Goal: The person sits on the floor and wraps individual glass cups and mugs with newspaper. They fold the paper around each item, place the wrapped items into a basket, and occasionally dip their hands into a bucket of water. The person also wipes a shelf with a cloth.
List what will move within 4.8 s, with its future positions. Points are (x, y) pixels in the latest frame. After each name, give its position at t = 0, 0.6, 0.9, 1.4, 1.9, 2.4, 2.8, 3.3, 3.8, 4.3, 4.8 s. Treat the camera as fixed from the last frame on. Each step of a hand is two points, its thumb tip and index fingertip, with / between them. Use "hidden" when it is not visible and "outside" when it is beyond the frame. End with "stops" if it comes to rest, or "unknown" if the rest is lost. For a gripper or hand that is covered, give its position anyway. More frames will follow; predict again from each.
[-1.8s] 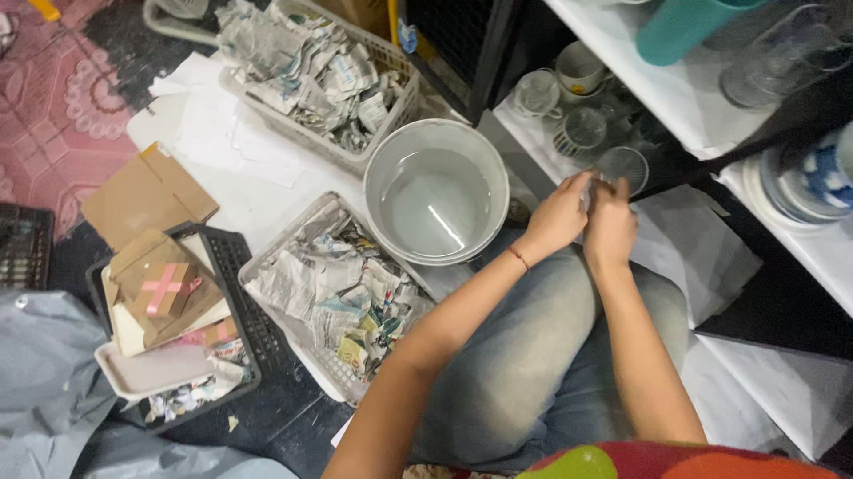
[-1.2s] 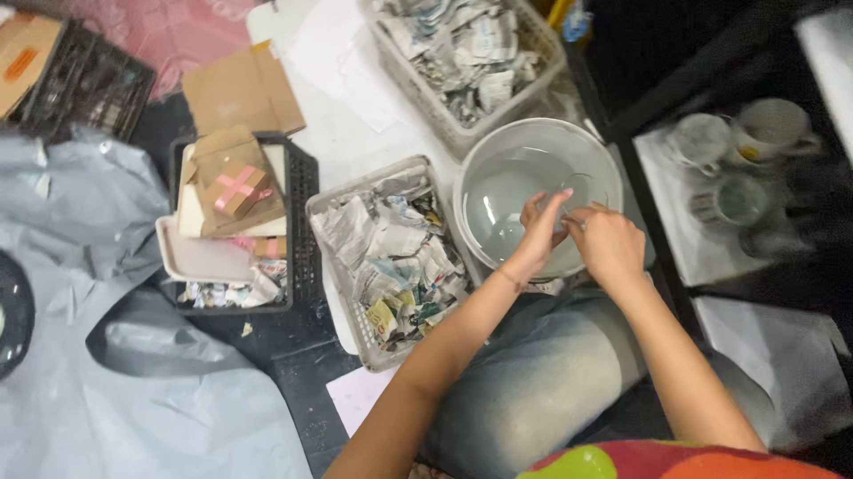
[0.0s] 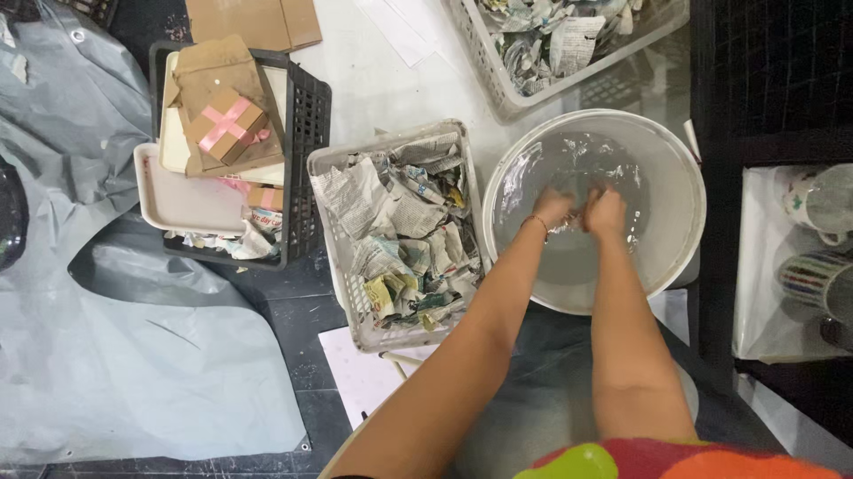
clear drinking glass: (577, 202) (572, 199) (568, 198) (575, 199) (584, 191) (583, 196) (585, 188) (587, 193) (576, 189) (563, 180) (558, 199)
small wet paper scrap: hidden hidden hidden hidden (581, 206) (572, 209) (573, 220) (575, 205) (576, 188) (578, 168) (577, 38)
left hand: (573, 192)/(564, 183) (561, 201)/(556, 199) (558, 199)/(554, 195) (559, 205)/(559, 209) (575, 194)/(581, 194) (584, 198)/(592, 203) (571, 193)/(581, 204) (567, 204)/(571, 173) (570, 200)/(584, 183) (575, 180)/(608, 159) (584, 39)/(568, 27)
right hand: (593, 188)/(595, 181) (584, 208)/(586, 201) (588, 186)/(586, 192) (585, 195)/(589, 191) (601, 187)/(601, 183) (597, 191)/(598, 188) (608, 188)/(613, 184) (607, 198)/(609, 192) (586, 203)/(587, 195) (577, 194)/(574, 184) (579, 203)/(575, 193)

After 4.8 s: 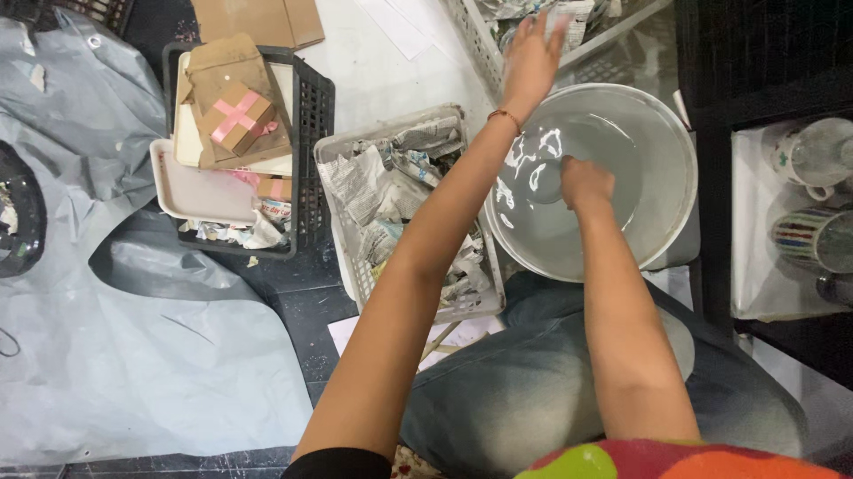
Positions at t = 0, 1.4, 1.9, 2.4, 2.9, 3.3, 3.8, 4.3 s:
clear drinking glass: (552, 181) (574, 189) (572, 179) (567, 160) (574, 159) (586, 164) (534, 170) (532, 154)
left hand: (564, 21)/(550, 12) (544, 154)/(541, 171) (552, 155)/(556, 155) (570, 156)/(567, 150) (575, 163)/(567, 144) (582, 136)/(592, 140) (531, 152)/(527, 148) (529, 138)/(533, 131)
right hand: (572, 184)/(569, 174) (589, 177)/(585, 177) (586, 166)/(580, 167) (612, 135)/(571, 154) (629, 144)/(608, 160) (655, 185)/(604, 181) (597, 147)/(583, 177) (591, 149)/(570, 167)

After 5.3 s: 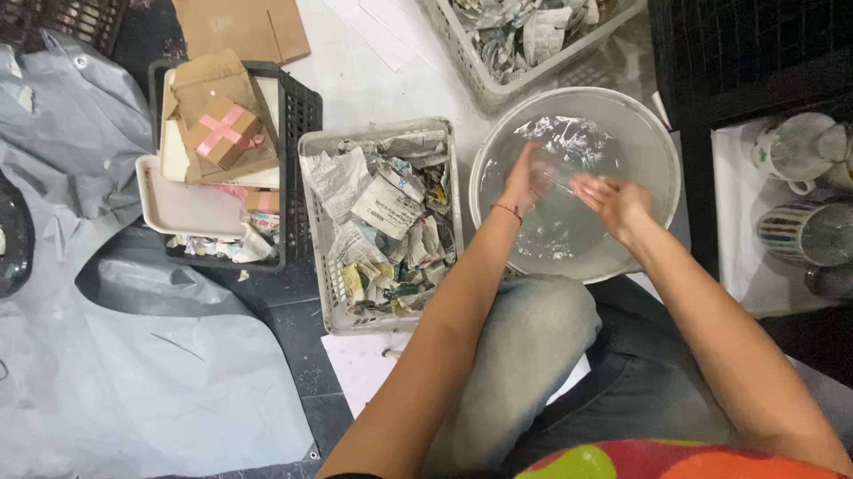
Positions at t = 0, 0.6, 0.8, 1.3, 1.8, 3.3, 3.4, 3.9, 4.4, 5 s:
clear drinking glass: (556, 177) (550, 184) (549, 183) (551, 183) (551, 186) (537, 181) (548, 180) (545, 173) (577, 191) (642, 168)
left hand: (534, 142)/(545, 154) (530, 149)/(541, 157) (531, 147)/(541, 154) (532, 148)/(541, 156) (525, 144)/(533, 157) (553, 166)/(555, 165) (562, 168)/(560, 162) (547, 151)/(543, 146) (566, 154)/(574, 173) (688, 183)/(671, 147)
right hand: (613, 178)/(582, 177) (543, 192)/(527, 174) (532, 179)/(521, 166) (531, 185)/(524, 175) (534, 184)/(523, 165) (535, 211)/(556, 177) (542, 215)/(557, 182) (547, 211)/(562, 177) (581, 239)/(579, 190) (610, 206)/(682, 158)

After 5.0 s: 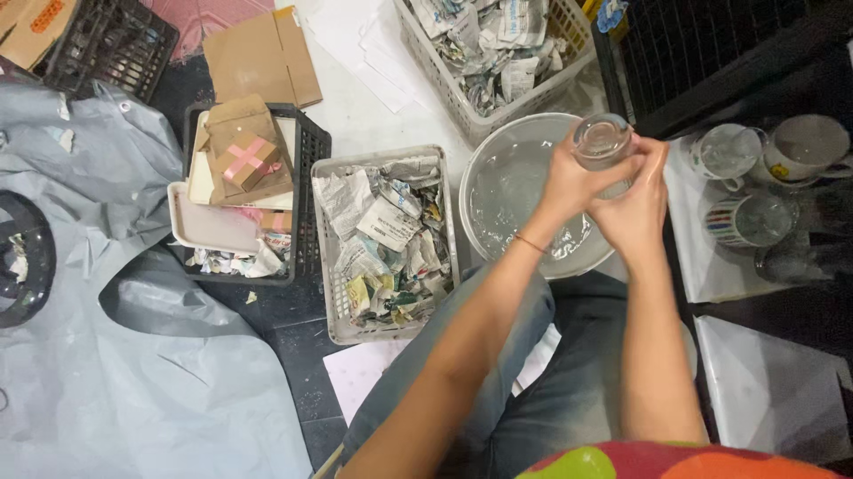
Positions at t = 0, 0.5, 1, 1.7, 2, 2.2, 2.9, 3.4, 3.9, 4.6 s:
clear drinking glass: (604, 153) (572, 154) (597, 173) (566, 170) (548, 171) (536, 169) (549, 164) (563, 162) (559, 157) (558, 166)
left hand: (640, 159)/(623, 133) (594, 139)/(577, 123) (606, 158)/(624, 136) (580, 156)/(572, 123) (529, 135)/(522, 128) (528, 146)/(518, 138) (540, 148)/(556, 142) (546, 156)/(557, 151) (568, 163)/(567, 134) (575, 166)/(547, 150)
right hand: (583, 188)/(635, 143) (565, 185)/(601, 152) (575, 207)/(619, 155) (568, 224)/(563, 185) (559, 215)/(586, 160) (546, 206)/(567, 152) (576, 179)/(593, 157) (550, 206)/(544, 178) (613, 169)/(577, 159) (594, 200)/(587, 199)

